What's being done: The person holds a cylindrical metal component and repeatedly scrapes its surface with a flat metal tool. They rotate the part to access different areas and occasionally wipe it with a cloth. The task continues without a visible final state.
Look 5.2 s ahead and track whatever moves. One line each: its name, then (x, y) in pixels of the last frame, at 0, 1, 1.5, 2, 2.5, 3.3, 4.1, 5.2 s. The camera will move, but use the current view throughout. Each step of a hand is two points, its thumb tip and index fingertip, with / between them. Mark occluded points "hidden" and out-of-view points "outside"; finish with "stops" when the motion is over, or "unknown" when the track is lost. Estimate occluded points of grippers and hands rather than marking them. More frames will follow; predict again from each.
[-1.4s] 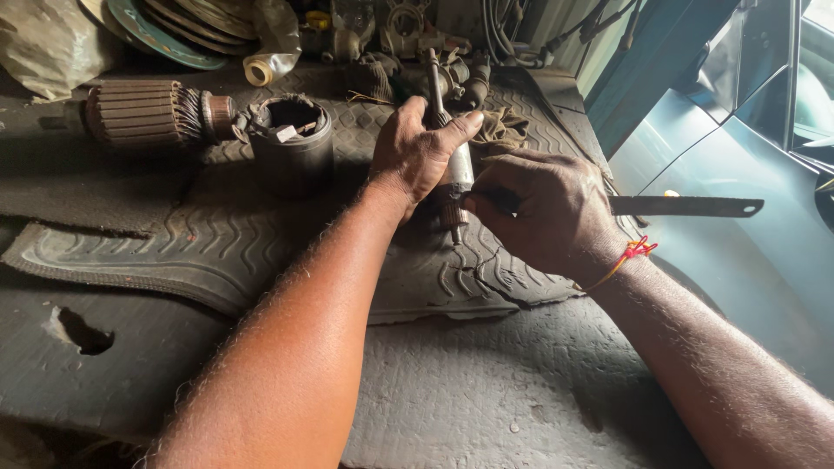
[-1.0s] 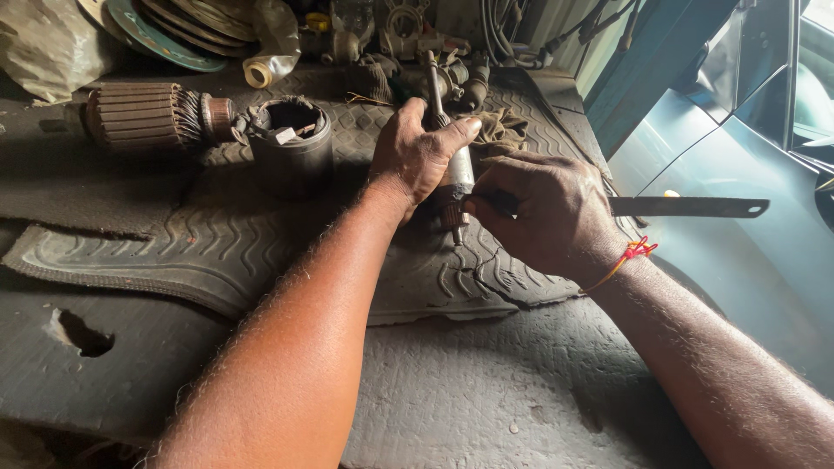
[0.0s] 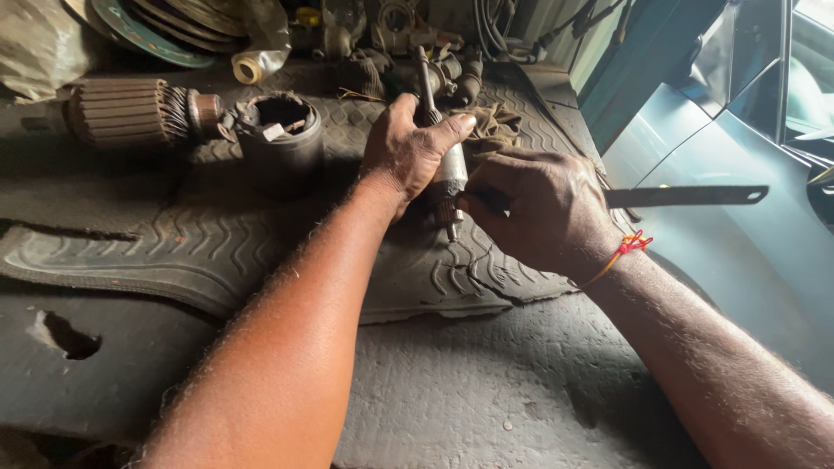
left hand: (474, 121)/(444, 109) (475, 121)/(447, 112) (474, 128)/(436, 112) (476, 127)/(439, 113) (476, 125)/(427, 99) (466, 132)/(429, 123) stops

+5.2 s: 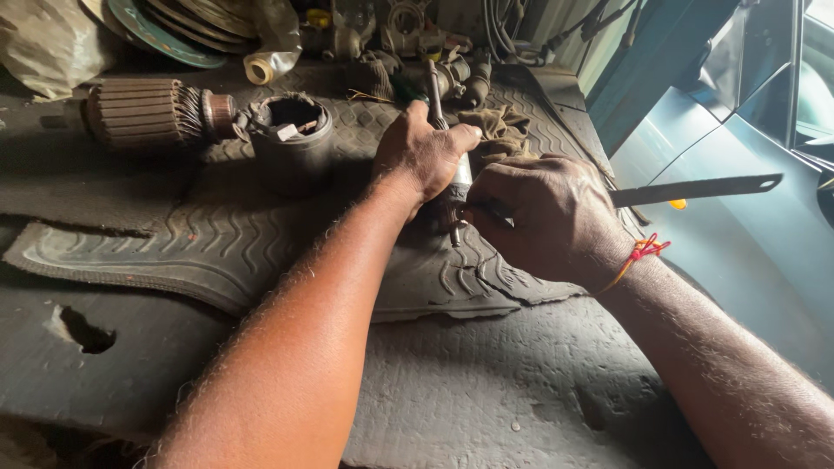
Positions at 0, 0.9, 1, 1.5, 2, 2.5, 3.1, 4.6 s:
left hand: (476, 134)/(439, 126) (478, 134)/(435, 123) (478, 134)/(438, 126) (477, 130)/(442, 126) (475, 134)/(449, 131) (475, 138)/(450, 132) (477, 137)/(449, 130) (488, 131)/(461, 112)

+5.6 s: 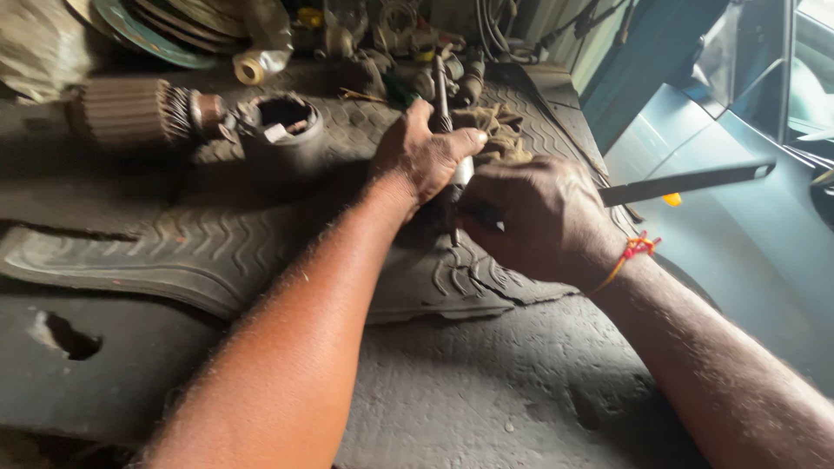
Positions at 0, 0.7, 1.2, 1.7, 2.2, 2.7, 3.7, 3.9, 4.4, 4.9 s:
flat hacksaw blade: (645, 189) (654, 195) (658, 192) (657, 197) (657, 195) (662, 194) (660, 188) (663, 189) (656, 187) (667, 193)
right hand: (466, 218)/(476, 207) (470, 213)/(472, 193) (472, 210)/(474, 194) (472, 209)/(478, 193) (479, 200)/(490, 189) (476, 207)/(482, 188) (477, 208)/(484, 192) (477, 208)/(488, 194) (473, 216)/(482, 203) (477, 201)/(497, 193)

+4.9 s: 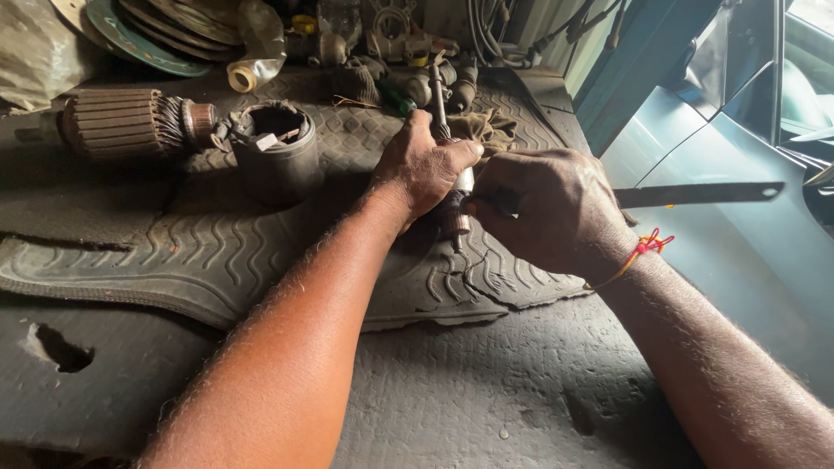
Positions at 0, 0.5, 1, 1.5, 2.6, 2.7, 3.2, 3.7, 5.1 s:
right hand: (469, 207)/(489, 198) (466, 211)/(484, 198) (464, 217)/(483, 202) (466, 220)/(482, 204) (469, 214)/(478, 197) (468, 216)/(472, 198) (474, 225)/(488, 213) (472, 212)/(487, 200) (473, 211)/(480, 195)

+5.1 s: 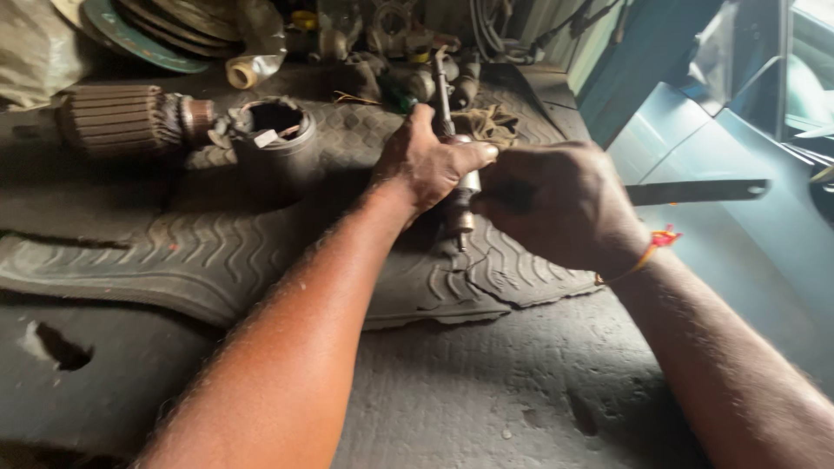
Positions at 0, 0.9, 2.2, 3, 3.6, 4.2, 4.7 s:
left hand: (491, 156)/(449, 135) (479, 144)/(448, 132) (469, 156)/(430, 136) (472, 154)/(439, 136) (472, 159)/(440, 138) stops

